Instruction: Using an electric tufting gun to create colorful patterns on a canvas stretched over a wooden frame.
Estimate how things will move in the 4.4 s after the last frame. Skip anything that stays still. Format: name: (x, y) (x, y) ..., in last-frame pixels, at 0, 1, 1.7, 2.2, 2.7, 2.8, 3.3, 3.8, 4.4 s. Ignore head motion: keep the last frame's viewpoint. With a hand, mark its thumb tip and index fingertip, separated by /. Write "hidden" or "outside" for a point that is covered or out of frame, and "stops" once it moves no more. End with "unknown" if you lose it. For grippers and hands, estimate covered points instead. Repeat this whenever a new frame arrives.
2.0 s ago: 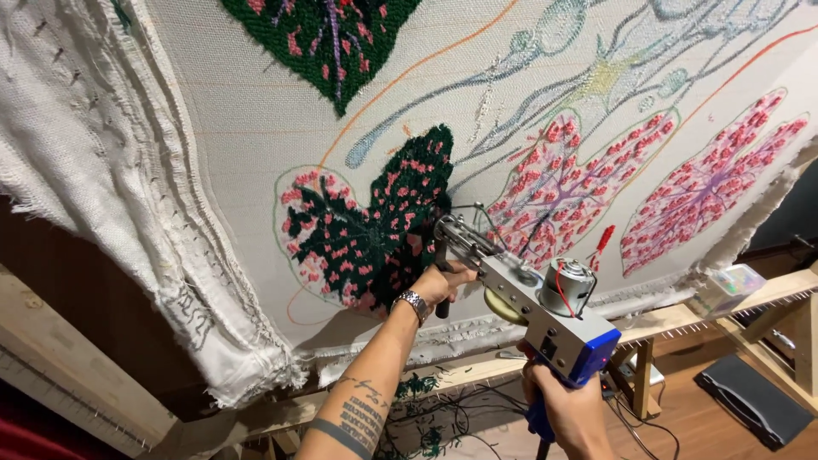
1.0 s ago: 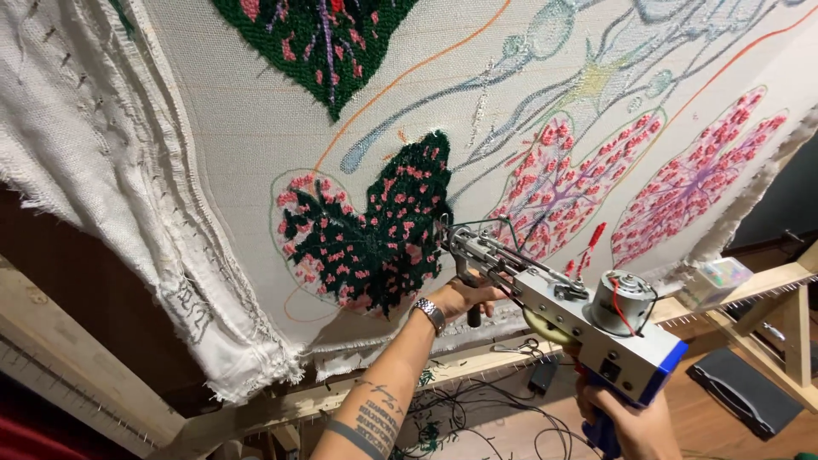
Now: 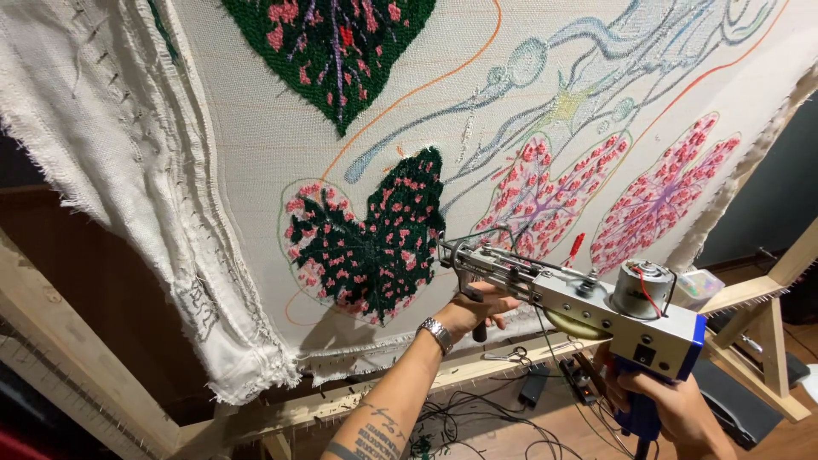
silver and blue electric tufting gun: (593, 304) (583, 273) (321, 214) (354, 272) (332, 311) (338, 311) (410, 272) (502, 282) (571, 310)
dark green yarn strand: (547, 342) (522, 341) (533, 336) (391, 359) (474, 291) (480, 320) (359, 370) (411, 366) (458, 359)
left hand: (515, 303)/(522, 293) (490, 288)/(505, 293) (264, 277)/(289, 271) (295, 323)/(317, 312) (276, 345)/(295, 350) (276, 346)/(294, 348) (348, 320)/(364, 322) (422, 317)/(431, 317) (485, 294)/(479, 305)
right hand: (622, 375)/(610, 358) (657, 310)/(617, 322) (673, 367)/(684, 370) (460, 48)/(429, 46) (435, 218)/(422, 207) (449, 252)/(436, 238) (486, 322)/(457, 305) (532, 325)/(535, 329) (577, 356)/(585, 367)

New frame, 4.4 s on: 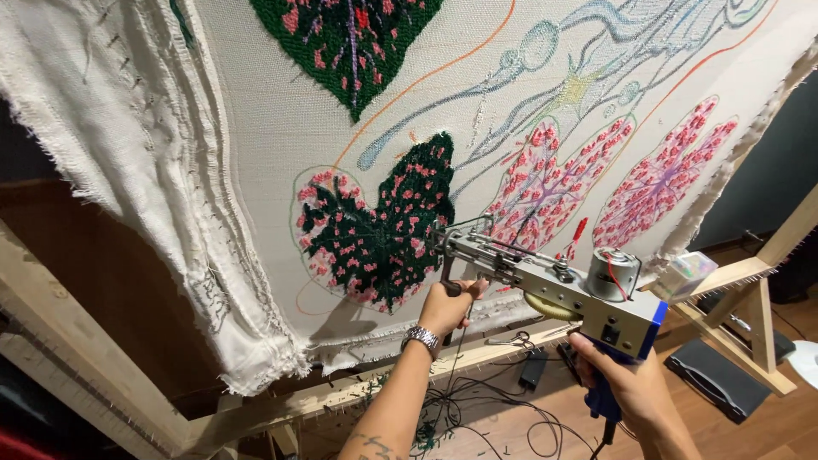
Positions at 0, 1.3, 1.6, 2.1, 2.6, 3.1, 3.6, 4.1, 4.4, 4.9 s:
silver and blue electric tufting gun: (569, 296) (536, 292) (506, 289) (498, 289) (499, 287) (498, 297) (504, 292) (521, 299) (558, 308) (562, 312)
dark green yarn strand: (459, 348) (462, 339) (452, 323) (452, 317) (456, 316) (454, 324) (452, 325) (455, 326) (473, 328) (475, 338)
left hand: (484, 283)/(478, 293) (475, 276)/(466, 284) (459, 269)/(453, 270) (455, 267)/(450, 268) (450, 265)/(449, 262) (443, 272)/(448, 266) (452, 267)/(451, 262) (456, 280)/(462, 268) (484, 286)/(494, 287) (492, 294)/(493, 300)
right hand: (576, 341)/(584, 351) (534, 328)/(545, 340) (499, 327)/(508, 331) (488, 327)/(496, 333) (488, 322)/(496, 327) (489, 334)/(503, 315) (497, 337)/(506, 324) (516, 343)/(526, 340) (561, 353)/(571, 355) (564, 354)/(572, 356)

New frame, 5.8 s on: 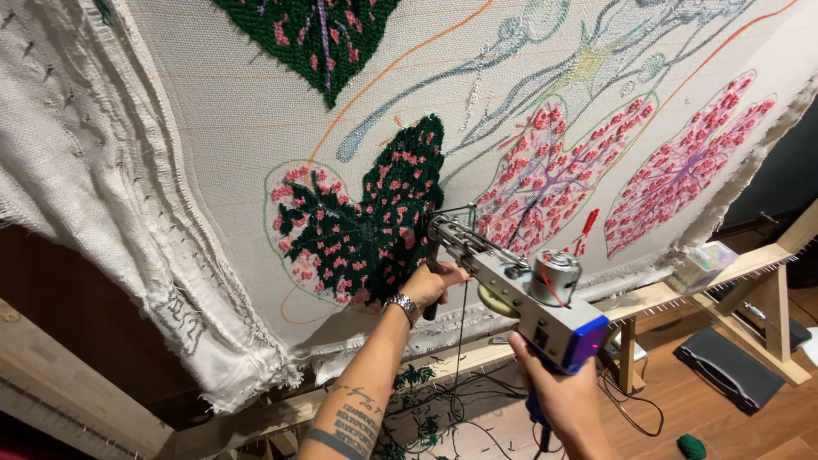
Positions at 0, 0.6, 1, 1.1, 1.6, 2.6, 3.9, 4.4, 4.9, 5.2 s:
silver and blue electric tufting gun: (521, 291) (508, 293) (515, 291) (518, 293) (528, 294) (591, 324) (554, 311) (506, 290) stops
dark green yarn strand: (460, 337) (458, 331) (458, 328) (459, 327) (461, 330) (481, 354) (471, 352) (456, 333) (461, 332) (462, 327)
left hand: (468, 273)/(466, 279) (460, 268)/(457, 268) (442, 276)/(459, 259) (442, 276)/(458, 261) (462, 273)/(470, 266) (498, 300)/(502, 301) (488, 297)/(486, 306) (457, 265)/(450, 265) (458, 264)/(451, 262) (447, 266)/(449, 260)
right hand: (516, 341)/(526, 346) (503, 344)/(513, 347) (511, 342)/(522, 354) (510, 341)/(522, 350) (528, 345)/(538, 344) (595, 373)/(596, 372) (558, 359)/(567, 369) (498, 337)/(508, 342) stops

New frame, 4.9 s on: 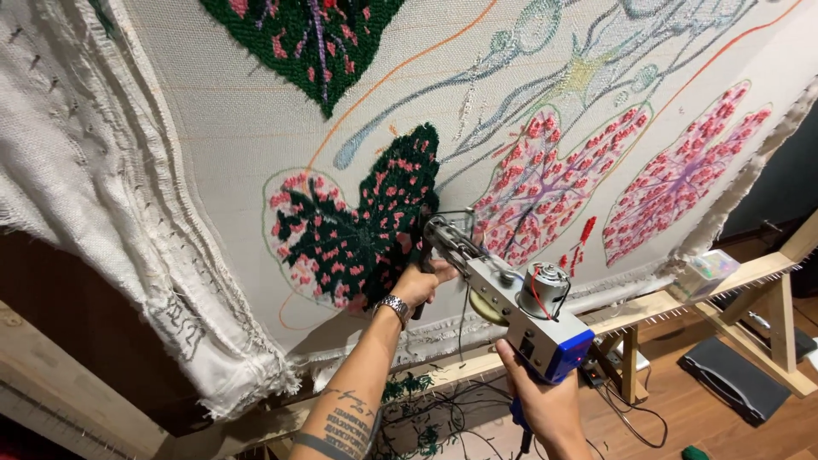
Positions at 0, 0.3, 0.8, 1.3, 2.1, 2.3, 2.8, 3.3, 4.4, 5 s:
silver and blue electric tufting gun: (509, 299) (509, 298) (523, 304) (573, 327) (578, 332) (575, 331) (561, 323) (542, 310) (501, 303) (503, 311)
dark green yarn strand: (460, 339) (462, 333) (463, 339) (493, 348) (483, 364) (481, 363) (473, 362) (477, 350) (455, 338) (457, 341)
left hand: (458, 270)/(451, 268) (447, 272)/(449, 265) (455, 280)/(459, 271) (500, 297)/(497, 295) (492, 311)/(499, 310) (496, 308)/(503, 311) (496, 313)/(491, 319) (487, 289)/(485, 298) (456, 272)/(461, 266) (461, 276)/(449, 277)
right hand: (501, 349)/(509, 355) (501, 348)/(511, 353) (522, 355)/(533, 354) (576, 377)/(581, 379) (582, 382)/(583, 381) (580, 381)/(584, 381) (567, 372)/(563, 362) (544, 358)/(551, 358) (494, 349)/(501, 353) (500, 361)/(516, 338)

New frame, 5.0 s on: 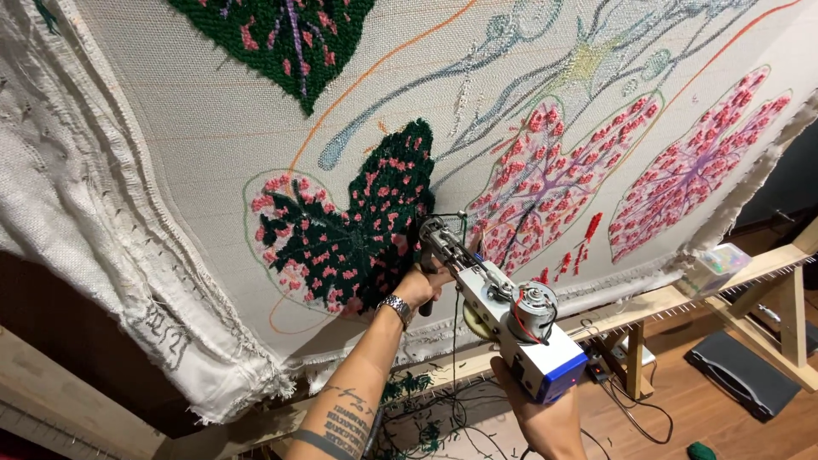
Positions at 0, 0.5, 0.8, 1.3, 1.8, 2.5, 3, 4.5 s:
silver and blue electric tufting gun: (501, 313) (503, 316) (511, 316) (518, 316) (520, 314) (515, 305) (525, 308) (592, 327)
dark green yarn strand: (455, 342) (464, 345) (464, 345) (466, 345) (466, 344) (469, 339) (465, 340) (485, 358)
left hand: (459, 275)/(446, 276) (455, 277)/(448, 278) (460, 276)/(456, 276) (461, 280)/(457, 280) (461, 279)/(456, 280) (456, 275)/(455, 275) (460, 277)/(461, 269) (495, 297)/(502, 296)
right hand: (497, 367)/(514, 343) (502, 371)/(519, 346) (509, 372)/(524, 355) (523, 379)/(533, 354) (527, 373)/(537, 349) (522, 365)/(526, 348) (525, 363)/(532, 354) (601, 386)/(592, 368)

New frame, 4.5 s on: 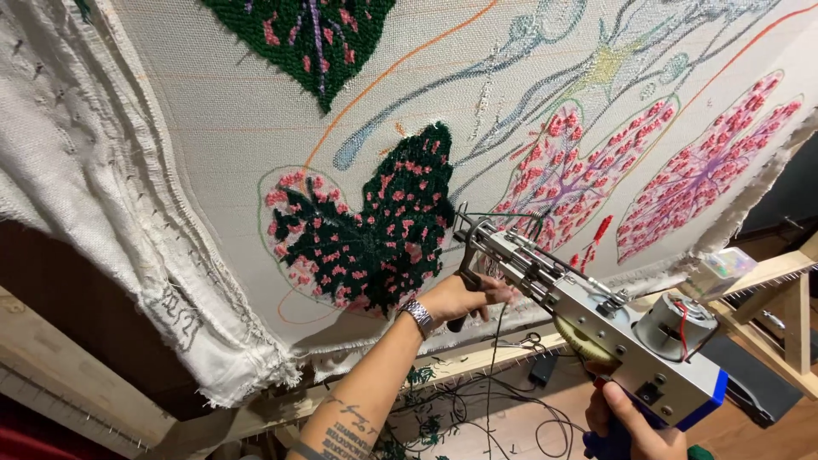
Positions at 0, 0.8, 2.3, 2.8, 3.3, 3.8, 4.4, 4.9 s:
silver and blue electric tufting gun: (603, 328) (606, 331) (585, 320) (565, 307) (528, 298) (510, 303) (517, 296) (581, 338)
dark green yarn strand: (493, 355) (516, 344) (493, 357) (483, 349) (484, 339) (470, 342) (493, 340) (500, 361)
left hand: (506, 294)/(513, 294) (426, 231)/(424, 231) (505, 298)/(507, 299) (495, 287)/(492, 289) (470, 270)/(465, 268) (457, 266)/(450, 270) (461, 260)/(456, 261) (508, 297)/(511, 302)
right hand: (611, 388)/(601, 369) (609, 390)/(602, 375) (589, 377)/(582, 371) (567, 363)/(570, 365) (518, 360)/(530, 361) (494, 360)/(504, 372) (504, 355)/(512, 361) (582, 399)/(591, 388)

